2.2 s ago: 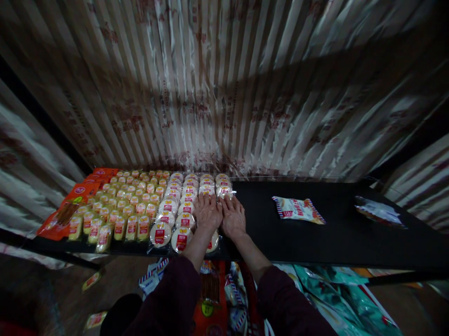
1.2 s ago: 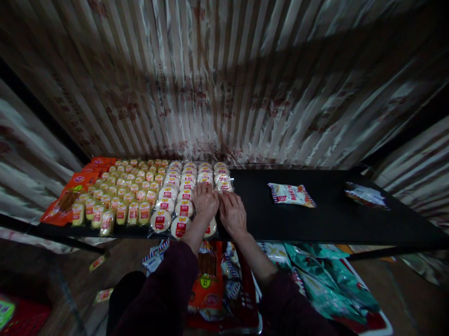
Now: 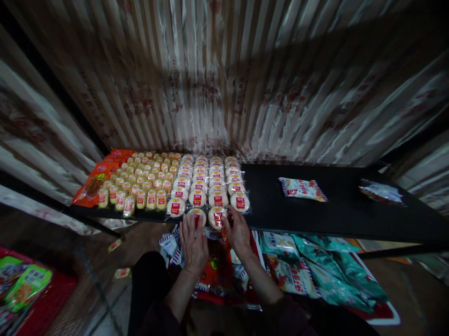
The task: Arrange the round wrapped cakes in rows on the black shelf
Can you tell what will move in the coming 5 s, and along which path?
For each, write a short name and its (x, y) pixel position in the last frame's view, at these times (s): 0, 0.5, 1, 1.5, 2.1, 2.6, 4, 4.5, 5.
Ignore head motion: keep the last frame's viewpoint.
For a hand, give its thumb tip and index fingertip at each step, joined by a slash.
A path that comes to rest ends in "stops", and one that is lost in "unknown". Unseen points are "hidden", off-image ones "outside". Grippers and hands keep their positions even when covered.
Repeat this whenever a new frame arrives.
round wrapped cake with red label: (218, 217) (218, 218) (215, 219) (214, 213) (216, 211) (217, 215) (229, 219) (235, 219) (243, 215)
round wrapped cake with red label: (196, 218) (199, 214) (197, 211) stops
left hand: (202, 235)/(203, 218) (202, 226)/(202, 212) (201, 220)/(202, 207) (201, 214)/(204, 203) (203, 214)/(205, 204) (205, 215)/(206, 206) (210, 219)/(209, 206) (228, 234)/(227, 216) (236, 227)/(238, 212)
right hand: (226, 217)/(228, 206) (216, 225)/(219, 212) (214, 223)/(222, 201) (213, 216)/(218, 196) (213, 212)/(217, 192) (215, 216)/(220, 196) (231, 218)/(239, 204) (239, 218)/(246, 205) (251, 212)/(257, 201)

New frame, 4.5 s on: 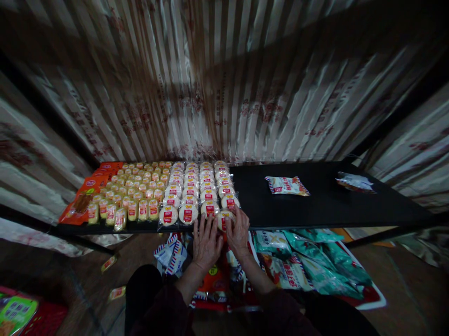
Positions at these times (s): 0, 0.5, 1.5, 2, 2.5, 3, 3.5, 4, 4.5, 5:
round wrapped cake with red label: (226, 221) (233, 216) (234, 212) (232, 211) (233, 211) (231, 212) (231, 211) (228, 210) (227, 210) hidden
left hand: (220, 237)/(217, 218) (227, 229)/(228, 213) (232, 225)/(230, 210) (228, 224)/(228, 210) (232, 225)/(228, 209) (230, 225)/(228, 208) (224, 222)/(223, 206) (219, 220)/(216, 204) (219, 219)/(216, 204) (222, 197)/(218, 188)
right hand: (229, 219)/(234, 205) (240, 213)/(245, 201) (241, 207)/(244, 197) (233, 208)/(236, 196) (238, 208)/(243, 197) (235, 206)/(240, 195) (233, 205)/(239, 192) (225, 208)/(225, 196) (224, 208)/(225, 195) (225, 201)/(221, 189)

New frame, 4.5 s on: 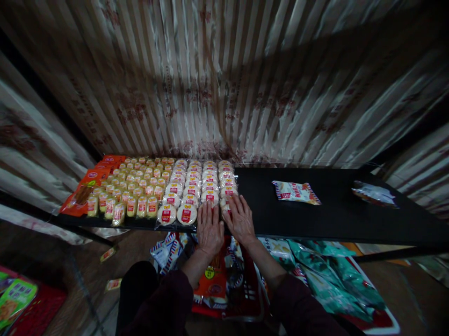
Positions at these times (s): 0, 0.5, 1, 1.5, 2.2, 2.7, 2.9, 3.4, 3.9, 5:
left hand: (220, 222)/(217, 207) (224, 200)/(221, 189) (222, 196)/(219, 189) (221, 196)/(219, 189) (221, 194)/(218, 186) (221, 186)/(217, 177) (221, 185)/(217, 177) (220, 185)/(217, 178) (219, 184)/(216, 176) (215, 238)/(213, 220)
right hand: (226, 211)/(228, 198) (227, 204)/(224, 191) (224, 205)/(222, 191) (223, 204)/(222, 191) (224, 202)/(224, 190) (227, 185)/(229, 175) (226, 182)/(227, 174) (224, 183)/(224, 176) (224, 183)/(224, 175) (221, 224)/(220, 210)

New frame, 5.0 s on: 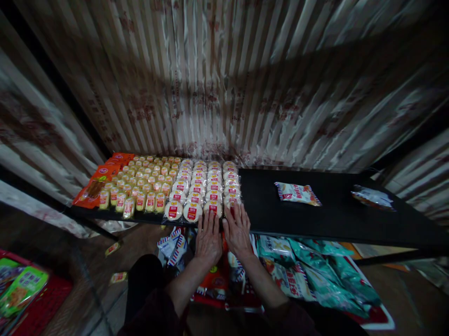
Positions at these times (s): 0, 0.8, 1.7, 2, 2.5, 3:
left hand: (220, 233)/(218, 216) (213, 234)/(213, 216) (211, 237)/(212, 220) (211, 236)/(211, 218) (207, 244)/(211, 229) (208, 281)/(210, 272)
right hand: (226, 220)/(226, 207) (229, 221)/(230, 207) (230, 224)/(230, 210) (230, 225)/(230, 210) (234, 232)/(235, 215) (222, 278)/(219, 267)

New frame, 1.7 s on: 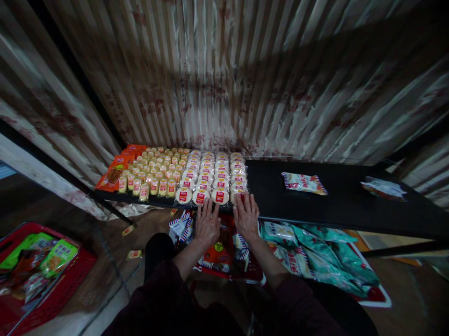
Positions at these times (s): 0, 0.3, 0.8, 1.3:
left hand: (218, 219)/(219, 205) (218, 218)/(218, 203) (214, 224)/(218, 212) (215, 257)/(217, 250)
right hand: (236, 208)/(237, 196) (236, 209)/(236, 196) (240, 215)/(241, 199) (228, 256)/(225, 248)

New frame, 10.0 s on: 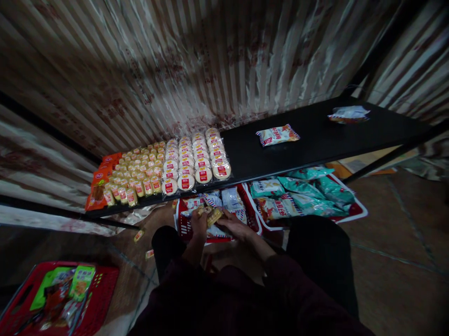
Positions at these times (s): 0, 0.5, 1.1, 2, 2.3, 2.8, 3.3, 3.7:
small yellow snack packets: (214, 217) (230, 211) (219, 218) (219, 213) (216, 211) (214, 209) (210, 207) (209, 209)
right hand: (215, 222)/(212, 210) (231, 205)/(235, 197) (218, 224)/(215, 212) (221, 214)/(219, 209) (223, 210)/(222, 207) (217, 213)/(219, 210) (214, 219)/(213, 208) (215, 219)/(211, 212)

